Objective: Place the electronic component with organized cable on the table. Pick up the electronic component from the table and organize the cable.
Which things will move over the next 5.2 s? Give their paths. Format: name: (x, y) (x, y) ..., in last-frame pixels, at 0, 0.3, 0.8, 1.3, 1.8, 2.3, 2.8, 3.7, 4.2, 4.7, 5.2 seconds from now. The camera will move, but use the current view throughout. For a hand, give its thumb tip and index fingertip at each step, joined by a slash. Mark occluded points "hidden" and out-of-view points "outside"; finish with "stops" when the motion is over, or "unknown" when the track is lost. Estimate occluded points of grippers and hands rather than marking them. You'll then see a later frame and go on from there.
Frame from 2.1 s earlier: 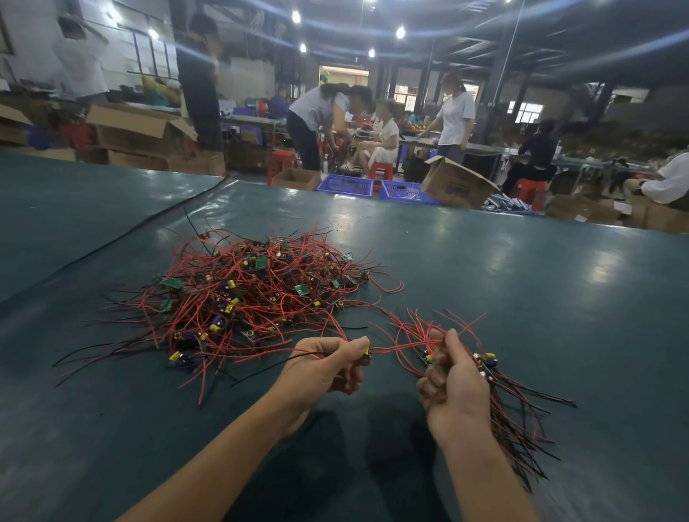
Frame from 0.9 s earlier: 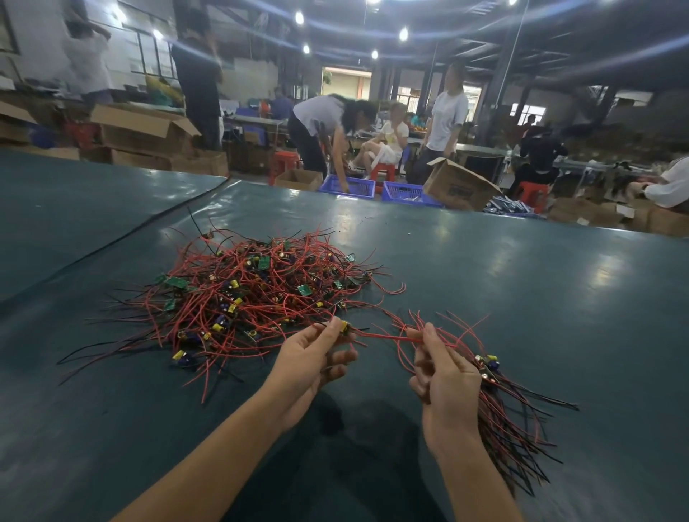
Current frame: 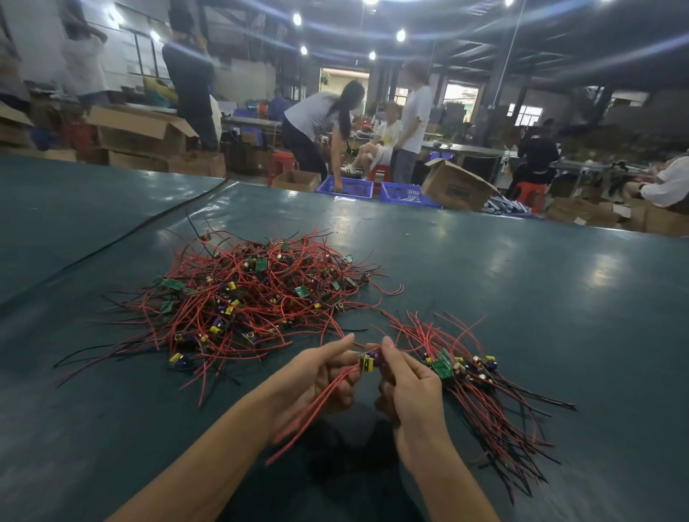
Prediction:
small circuit board with red and black wires: (369, 362) (391, 351) (354, 359) (363, 356) (351, 344) (363, 356) (354, 353) (391, 357) (437, 357) (439, 364) (447, 366)
small circuit board with red and black wires: hidden hidden hidden hidden hidden hidden hidden hidden hidden (257, 332) (272, 327)
left hand: (365, 341)/(369, 364) (397, 397)/(382, 399) (373, 344)/(367, 381) (371, 336)/(371, 378) (357, 326)/(365, 369) (364, 339)/(374, 378) (363, 338)/(360, 375) (355, 325)/(361, 393) (281, 321)/(274, 324) (267, 336)/(265, 323) (286, 319)/(283, 306)
right hand: (377, 338)/(362, 353) (406, 338)/(392, 360) (374, 341)/(359, 352) (419, 334)/(401, 336) (429, 326)/(412, 343) (378, 335)/(360, 346) (451, 329)/(437, 344) (417, 335)/(375, 383) (439, 338)/(424, 345) (436, 349)/(428, 344) (434, 354)/(426, 351)

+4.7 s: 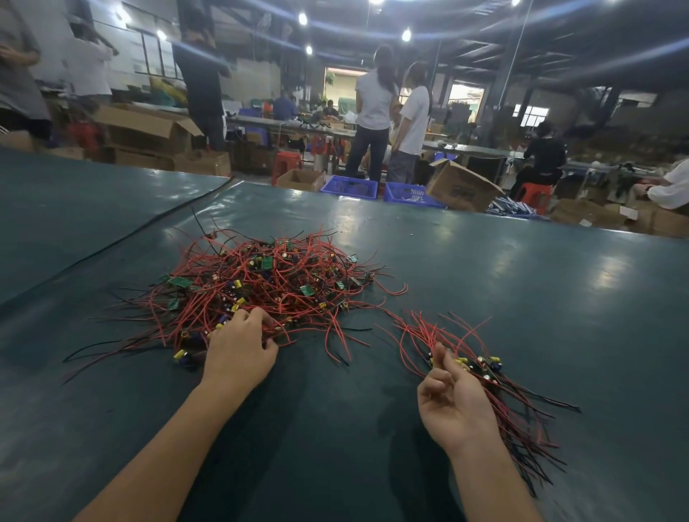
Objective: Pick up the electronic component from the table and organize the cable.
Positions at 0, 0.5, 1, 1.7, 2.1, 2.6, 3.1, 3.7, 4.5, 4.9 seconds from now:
small circuit board with red and black wires: (444, 364) (452, 366) (454, 369) stops
small circuit board with red and black wires: (262, 329) (278, 325) (293, 306) (374, 362) (364, 351) (368, 355) (366, 345) (366, 349) (336, 333) (363, 348)
left hand: (272, 334)/(270, 321) (291, 317)/(289, 305) (312, 300)/(311, 289) (369, 353)/(367, 350) (351, 338)/(345, 343) (378, 348)/(379, 364) (375, 341)/(370, 361) (381, 353)/(369, 368) (340, 307)/(348, 347) (366, 347)/(373, 367)
right hand: (441, 349)/(433, 344) (439, 354)/(431, 351) (423, 335)/(401, 343) (378, 343)/(367, 353) (386, 341)/(369, 350) (379, 340)/(364, 347) (445, 334)/(429, 333) (406, 334)/(389, 343) (386, 334)/(357, 343) (375, 341)/(357, 346)

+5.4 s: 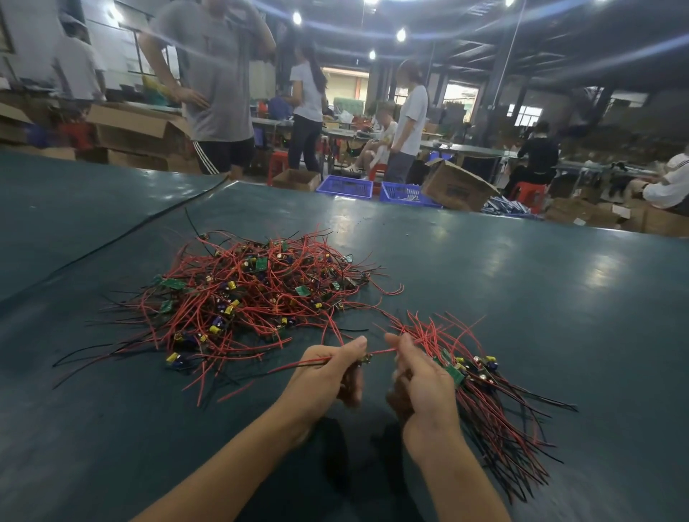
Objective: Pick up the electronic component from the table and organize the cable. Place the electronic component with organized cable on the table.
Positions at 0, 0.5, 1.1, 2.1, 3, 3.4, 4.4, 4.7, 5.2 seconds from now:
small circuit board with red and black wires: (362, 357) (366, 364) (362, 356) (408, 354) (428, 383) (428, 383) hidden hidden hidden
small circuit board with red and black wires: hidden hidden hidden hidden (334, 360) (355, 365) (365, 361) stops
left hand: (367, 338)/(364, 389) (377, 345)/(373, 398) (370, 337)/(363, 390) (311, 348)/(314, 334) (349, 354)/(356, 339) (372, 359)/(369, 342) (340, 326)/(331, 350) (361, 343)/(353, 350) (366, 351)/(352, 358)
right hand: (399, 335)/(381, 338) (392, 332)/(376, 342) (442, 329)/(423, 340) (397, 348)/(401, 346) (335, 385)/(340, 375) (354, 361)/(342, 375) (417, 332)/(398, 335) (409, 333)/(391, 334) (372, 347)/(359, 358)

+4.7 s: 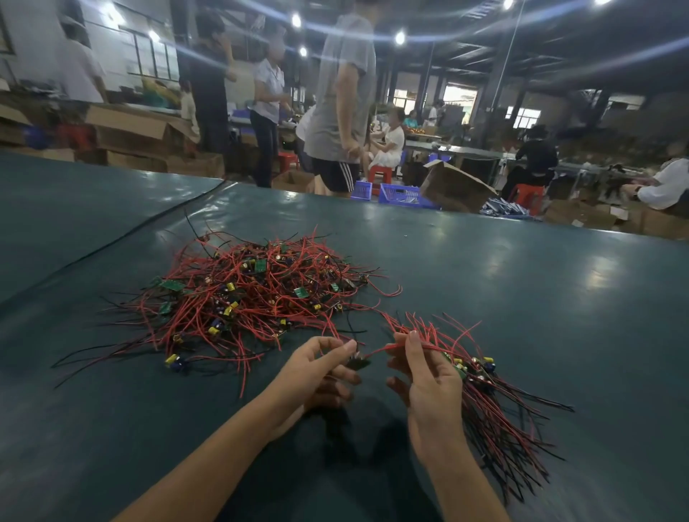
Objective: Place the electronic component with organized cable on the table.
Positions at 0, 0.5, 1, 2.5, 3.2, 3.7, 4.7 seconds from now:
small circuit board with red and black wires: (357, 362) (361, 361) (353, 354) (362, 359) (332, 340) (344, 348) (364, 355)
left hand: (359, 344)/(351, 351) (364, 352)/(350, 359) (335, 332)/(346, 346) (373, 345)/(372, 371) (344, 324)/(347, 350) (351, 328)/(353, 361) (368, 337)/(374, 374)
right hand: (407, 334)/(389, 335) (370, 348)/(357, 360) (376, 346)/(361, 358) (375, 339)/(358, 351) (429, 334)/(412, 337) (403, 333)/(368, 350) (366, 349)/(364, 361)

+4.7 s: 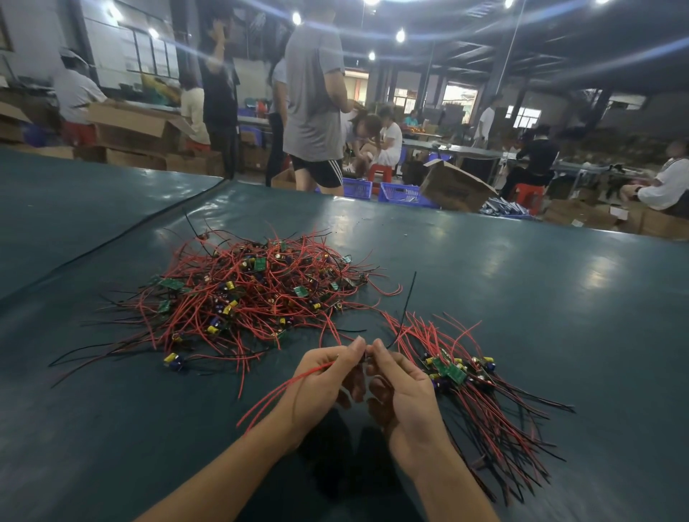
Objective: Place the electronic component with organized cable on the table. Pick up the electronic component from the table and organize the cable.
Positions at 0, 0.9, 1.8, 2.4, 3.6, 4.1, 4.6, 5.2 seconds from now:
small circuit board with red and black wires: (364, 354) (355, 351) (361, 361) (431, 347) (431, 362) stops
small circuit board with red and black wires: hidden hidden hidden hidden (342, 336) (369, 354) (359, 355) (363, 359)
left hand: (369, 336)/(374, 373) (363, 342)/(356, 380) (367, 345)/(353, 384) (339, 346)/(341, 352) (340, 342)/(343, 333) (358, 367)/(360, 354) (346, 330)/(343, 374) (364, 338)/(377, 360)
right hand: (366, 348)/(364, 360) (426, 325)/(404, 337) (371, 343)/(351, 380) (439, 345)/(401, 348) (391, 341)/(372, 350) (373, 342)/(360, 352) (372, 348)/(359, 353) (372, 343)/(357, 343)

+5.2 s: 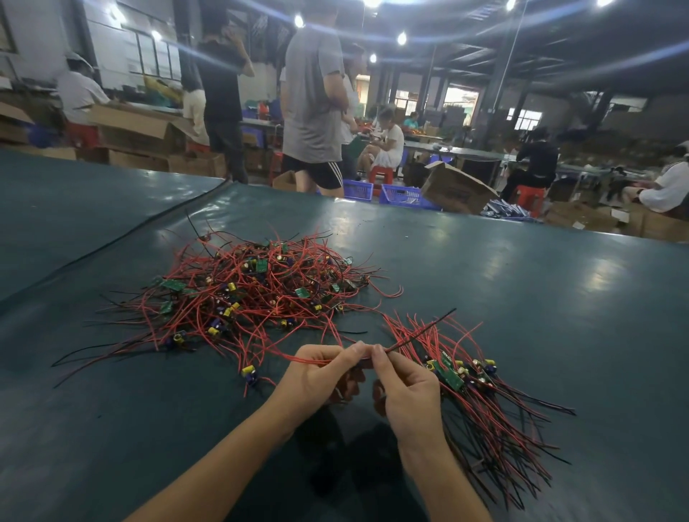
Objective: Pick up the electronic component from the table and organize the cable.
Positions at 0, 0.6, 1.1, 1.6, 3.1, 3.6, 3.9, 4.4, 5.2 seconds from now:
small circuit board with red and black wires: (364, 361) (353, 361) (357, 367) (289, 316) (369, 351) (364, 357) (358, 351) (352, 346) (365, 375)
left hand: (366, 341)/(378, 362) (363, 339)/(358, 376) (370, 349)/(360, 383) (297, 301)/(290, 322) (377, 365)/(367, 383) (365, 343)/(351, 392) (361, 340)/(346, 395) (355, 335)/(352, 382) (377, 370)/(340, 393)
right hand: (373, 345)/(358, 345) (437, 340)/(425, 336) (401, 341)/(388, 343) (454, 334)/(439, 334) (384, 340)/(369, 381) (369, 345)/(349, 352) (400, 337)/(384, 343) (402, 333)/(383, 349) (435, 336)/(423, 346)

